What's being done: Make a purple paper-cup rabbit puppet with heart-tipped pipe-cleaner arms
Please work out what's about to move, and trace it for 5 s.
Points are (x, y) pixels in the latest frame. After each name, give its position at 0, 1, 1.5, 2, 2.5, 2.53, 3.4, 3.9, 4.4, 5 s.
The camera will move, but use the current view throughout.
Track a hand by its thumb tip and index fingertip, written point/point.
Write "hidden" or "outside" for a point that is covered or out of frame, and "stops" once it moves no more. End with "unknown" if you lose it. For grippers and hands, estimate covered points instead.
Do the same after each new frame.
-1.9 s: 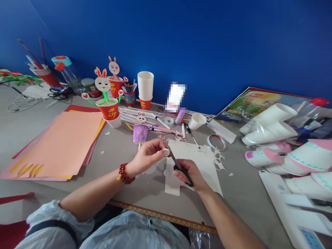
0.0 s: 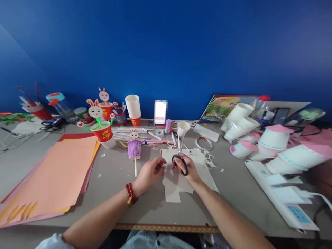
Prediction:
black-handled scissors: (179, 156) (170, 168) (190, 164) (191, 167) stops
small white paper circle: (164, 166) (161, 173) stops
left hand: (164, 167)/(166, 165) (171, 161)/(173, 166) (152, 171)/(156, 170) (139, 178)/(140, 178) (135, 151)/(128, 154) (136, 151)/(129, 154) (136, 155)/(130, 148) (150, 183)/(152, 177) (167, 214)/(169, 186) (166, 213)/(170, 187)
right hand: (174, 158)/(175, 164) (174, 182)/(168, 173) (193, 169)/(195, 168) (172, 182)/(170, 179) (169, 185)/(166, 183) (169, 185)/(167, 183) (158, 177)/(158, 178) (166, 172)/(166, 170) (171, 174)/(168, 176) (173, 140)/(173, 136)

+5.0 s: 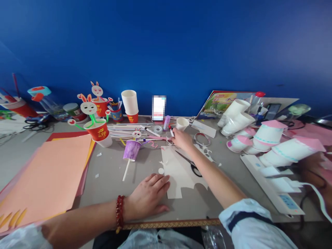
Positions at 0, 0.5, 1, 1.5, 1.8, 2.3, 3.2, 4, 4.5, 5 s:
white marker with red end: (172, 133) (188, 153) (187, 175) (195, 183) (235, 162) (200, 168) (185, 173) stops
red marker cap: hidden (175, 145) (168, 177) (173, 193) (156, 173) hidden hidden hidden hidden hidden
left hand: (168, 211)/(171, 184) (169, 207)/(171, 185) (169, 180)/(168, 179) (175, 196)/(167, 209) (157, 174)/(152, 177) (162, 189)/(164, 186) (168, 197)/(171, 180) stops
right hand: (172, 137)/(172, 133) (193, 153)/(186, 152) (183, 176)/(183, 177) (187, 174)/(192, 187) (221, 151)/(222, 160) (187, 166)/(187, 170) (173, 172)/(175, 177) stops

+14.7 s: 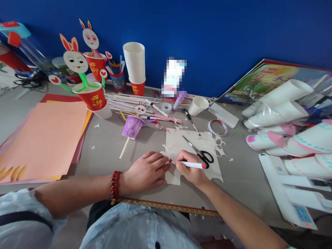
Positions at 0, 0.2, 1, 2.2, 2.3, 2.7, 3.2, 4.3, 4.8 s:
white marker with red end: (190, 165) (191, 164) (191, 164) (190, 164) (191, 164) (190, 164) (191, 164) (196, 161) (199, 158)
left hand: (166, 182)/(171, 166) (166, 181)/(171, 166) (166, 181)/(171, 166) (167, 181)/(171, 166) (167, 181)/(171, 166) (167, 182)/(171, 166) (167, 181)/(171, 166) (166, 182)/(171, 166) (163, 166)/(167, 157)
right hand: (178, 160)/(180, 166) (179, 159)/(180, 166) (178, 160)/(180, 166) (178, 160)/(180, 166) (178, 159)/(181, 166) (179, 160)/(181, 166) (178, 160)/(180, 166) (182, 155)/(185, 161) (186, 152)/(186, 157)

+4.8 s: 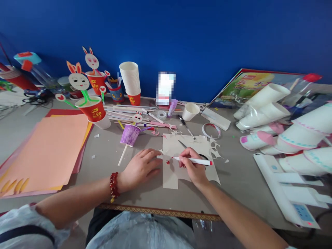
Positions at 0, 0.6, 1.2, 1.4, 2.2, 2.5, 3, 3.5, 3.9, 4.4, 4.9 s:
white marker with red end: (193, 160) (193, 161) (204, 164) (200, 164) (195, 163) (192, 162) (189, 172) (187, 173) stops
small white paper circle: (160, 157) (159, 160) (172, 168) (170, 172) stops
left hand: (161, 170)/(164, 162) (159, 160)/(160, 158) (166, 177)/(171, 173) (163, 180)/(169, 175) (160, 182)/(168, 175) (160, 193)/(168, 184) (161, 196)/(169, 181) (162, 199)/(169, 181) stops
right hand: (181, 156)/(181, 160) (180, 157)/(181, 161) (189, 159)/(190, 162) (187, 159)/(188, 162) (182, 158)/(184, 163) (178, 158)/(180, 159) (177, 169)/(180, 174) (175, 170)/(178, 175) (174, 170)/(177, 175) (176, 168)/(177, 172) (173, 169)/(173, 170)

